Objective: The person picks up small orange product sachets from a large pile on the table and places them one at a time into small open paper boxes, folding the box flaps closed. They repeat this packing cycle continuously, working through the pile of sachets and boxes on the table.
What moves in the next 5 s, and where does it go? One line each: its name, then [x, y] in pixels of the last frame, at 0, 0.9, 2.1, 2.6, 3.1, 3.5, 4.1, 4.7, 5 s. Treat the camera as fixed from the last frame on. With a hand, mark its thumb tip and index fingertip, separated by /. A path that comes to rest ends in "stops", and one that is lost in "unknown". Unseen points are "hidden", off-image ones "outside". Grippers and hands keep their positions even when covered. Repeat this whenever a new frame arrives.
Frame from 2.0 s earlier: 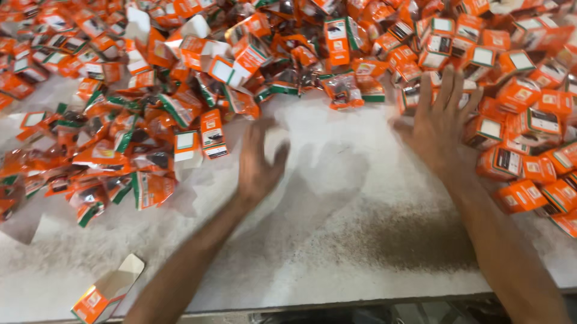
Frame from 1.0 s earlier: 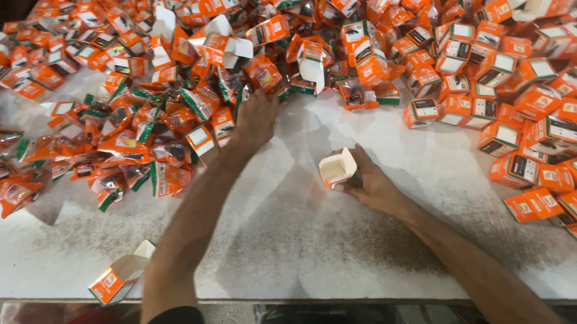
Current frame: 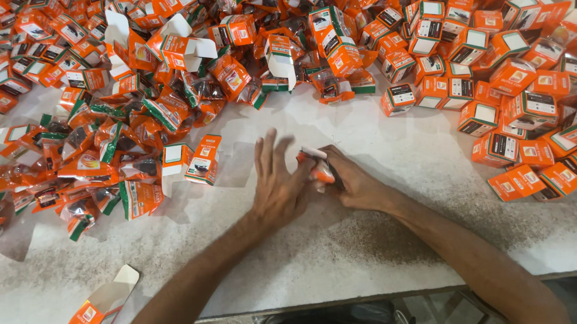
small orange paper box: [316, 167] [310, 163] [314, 160] [314, 162] [350, 122] [401, 88] stops
small orange paper box: [204, 159] [204, 159] [204, 159] [204, 159] [204, 159] [310, 157] [316, 156] [300, 160] [291, 164]
orange and green sachet: [320, 171] [311, 161] hidden hidden hidden hidden hidden hidden hidden
orange and green sachet: hidden hidden hidden hidden hidden hidden [315, 97] [303, 153] [301, 162]
left hand: [315, 182]/[310, 161] [308, 161]/[306, 160] [302, 173]/[312, 146] [306, 176]/[308, 164] [272, 170]/[266, 144] [294, 139]/[295, 125] [318, 107]/[325, 89] [294, 174]/[303, 150] [294, 174]/[303, 152]
right hand: [324, 192]/[306, 154] [317, 186]/[321, 131] [316, 179]/[319, 152] [314, 178]/[324, 152] [339, 140]/[348, 104] [309, 171]/[310, 134] [316, 176]/[319, 134] [303, 183]/[304, 146] [299, 187]/[300, 140]

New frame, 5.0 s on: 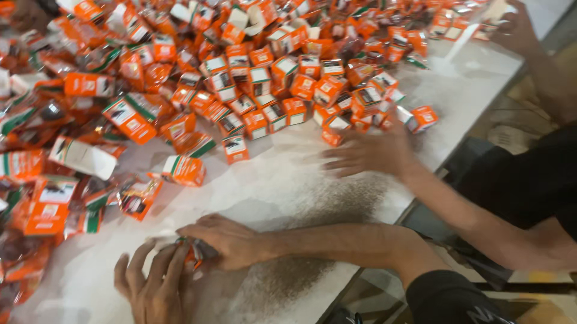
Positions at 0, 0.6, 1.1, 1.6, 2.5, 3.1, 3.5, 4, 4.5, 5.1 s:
small orange paper box: [188, 254] [178, 262] [184, 256] [181, 251] [184, 251] [229, 157] [262, 163] stops
small orange paper box: [182, 170] [182, 170] [182, 170] [182, 170] [182, 170] [182, 170] [189, 160] [179, 218] [177, 251] [174, 255]
orange and green sachet: [189, 252] [175, 262] [184, 254] [186, 251] hidden hidden hidden hidden hidden hidden
orange and green sachet: [137, 195] [137, 195] [137, 195] [137, 195] [137, 195] [137, 195] [149, 179] [130, 265] [177, 253] [177, 254]
left hand: [190, 266]/[185, 243] [170, 246]/[164, 240] [174, 248]/[170, 252] [160, 247]/[174, 250] [188, 263]/[181, 258] [175, 272]/[161, 257] [157, 184]/[137, 169] [145, 269]/[125, 279] [187, 264]/[173, 243] [171, 253]/[169, 249]
right hand: [203, 273]/[178, 233] [194, 282]/[173, 232] [208, 262]/[179, 239] [210, 253]/[183, 244] [207, 258]/[194, 233] [229, 187]/[211, 160] [203, 184]/[200, 160] [192, 220]/[171, 202] [194, 268]/[175, 240] [196, 268]/[181, 231]

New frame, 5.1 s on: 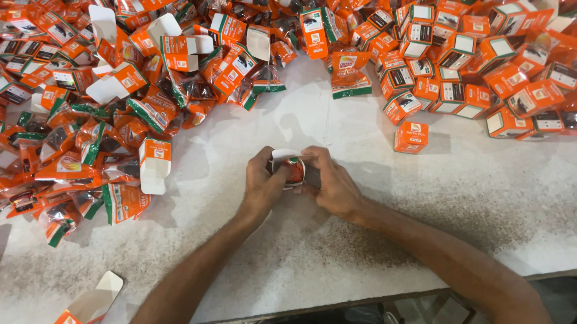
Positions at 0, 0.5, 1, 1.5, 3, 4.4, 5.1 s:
small orange paper box: [288, 169] [287, 169] [294, 175] [297, 170] [377, 87] stops
small orange paper box: [155, 162] [155, 162] [155, 162] [155, 162] [304, 163] stops
orange and green sachet: hidden hidden hidden hidden [252, 149] [298, 165] hidden
left hand: [284, 166]/[284, 162] [275, 165]/[284, 163] [293, 189]/[294, 166] [290, 193]/[298, 180] [259, 164]/[252, 139] [289, 156]/[286, 158] [299, 176]/[297, 164]
right hand: [298, 190]/[303, 154] [302, 188]/[292, 163] [309, 188]/[308, 159] [313, 190]/[304, 156] [306, 183]/[309, 153] [303, 184]/[300, 161] [304, 182]/[314, 156]

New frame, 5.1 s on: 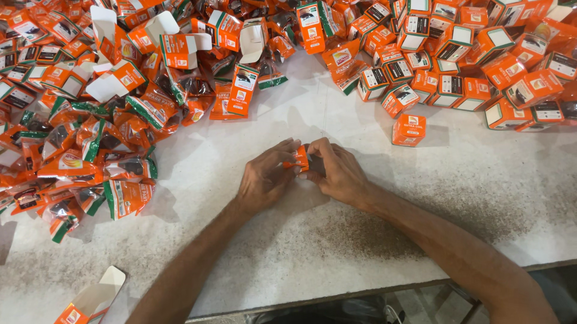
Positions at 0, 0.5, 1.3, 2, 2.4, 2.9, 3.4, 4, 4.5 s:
small orange paper box: [298, 158] [327, 115] [357, 95] stops
small orange paper box: [242, 90] [242, 90] [307, 142] [301, 144] [300, 147] [301, 151] [306, 150] stops
orange and green sachet: [222, 103] [222, 103] [236, 95] [304, 149] [298, 148] [299, 150] hidden hidden hidden
left hand: [297, 170]/[295, 158] [275, 150]/[268, 126] [251, 100]/[238, 88] [301, 165]/[304, 143] [299, 144]/[283, 128] [291, 151]/[294, 149] [300, 157]/[303, 137] [302, 160]/[304, 151] [301, 168]/[304, 156]
right hand: [302, 176]/[312, 150] [326, 136]/[337, 109] [309, 161]/[315, 129] [305, 171]/[305, 141] [303, 171]/[305, 140] [310, 168]/[305, 147] [305, 167]/[315, 141] [306, 165]/[315, 138] [311, 165]/[311, 152]

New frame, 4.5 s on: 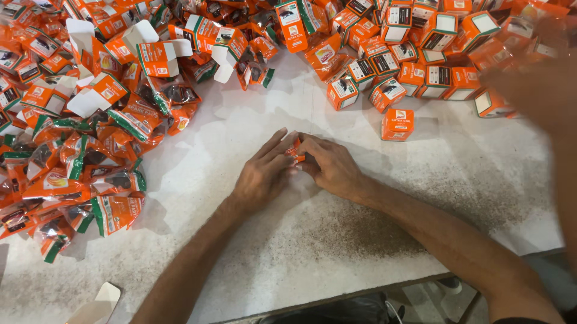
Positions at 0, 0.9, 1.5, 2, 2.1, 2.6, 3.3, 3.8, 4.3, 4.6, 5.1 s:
small orange paper box: [296, 150] [391, 39] [391, 39] [391, 39] [391, 39] [391, 39] [391, 39] [391, 39] hidden hidden hidden
small orange paper box: [229, 50] [311, 131] [291, 146] [287, 158] [282, 151] [275, 153] [281, 160] [285, 159] hidden hidden hidden
small orange paper box: [292, 27] [292, 27] [292, 27] [292, 27] [292, 27] [292, 27] [292, 27] [292, 27] [292, 27] [292, 27] [325, 102]
orange and green sachet: [256, 76] [256, 76] [254, 121] [285, 154] [284, 151] [278, 153] hidden hidden hidden hidden hidden
left hand: [291, 169]/[293, 157] [293, 114]/[310, 99] [246, 136]/[249, 118] [291, 170]/[290, 152] [284, 158]/[285, 148] [282, 152]/[281, 144] [286, 174]/[286, 151] [279, 177]/[285, 168] [270, 118]/[265, 103] [275, 42]/outside [319, 64]/[321, 68]
right hand: [301, 165]/[299, 152] [308, 134]/[305, 110] [297, 164]/[299, 133] [290, 176]/[290, 145] [291, 171]/[289, 141] [292, 171]/[285, 143] [296, 170]/[302, 145] [293, 174]/[293, 139] [337, 111]/[349, 76] [331, 113]/[316, 90] [317, 121]/[343, 82]

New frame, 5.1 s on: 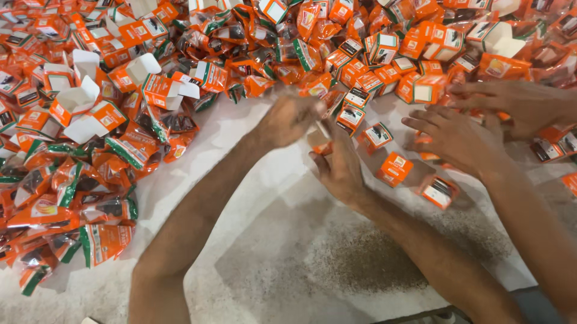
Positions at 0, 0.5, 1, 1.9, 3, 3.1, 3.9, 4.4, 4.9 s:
small orange paper box: [318, 135] [286, 173] [282, 173] [281, 175] [286, 180] [286, 180] [330, 130] stops
small orange paper box: [166, 92] [166, 92] [166, 92] [166, 92] [166, 92] [166, 92] [294, 157] [281, 169] [278, 169]
orange and green sachet: [316, 87] [306, 113] [282, 179] [283, 177] hidden hidden hidden hidden hidden
orange and green sachet: hidden hidden hidden hidden hidden hidden hidden [205, 142] [233, 178]
left hand: [313, 100]/[315, 103] [302, 115]/[317, 96] [276, 195]/[283, 173] [284, 170]/[285, 163] [284, 191]/[283, 181] [284, 198]/[283, 186] [270, 158]/[269, 155] [227, 171]/[212, 150] [244, 183]/[234, 165]
right hand: [310, 153]/[335, 117] [296, 193]/[295, 157] [286, 200]/[285, 172] [288, 197]/[294, 158] [289, 195]/[298, 172] [290, 196]/[296, 170] [283, 186]/[293, 144] [281, 197]/[286, 151] [284, 188]/[287, 158]

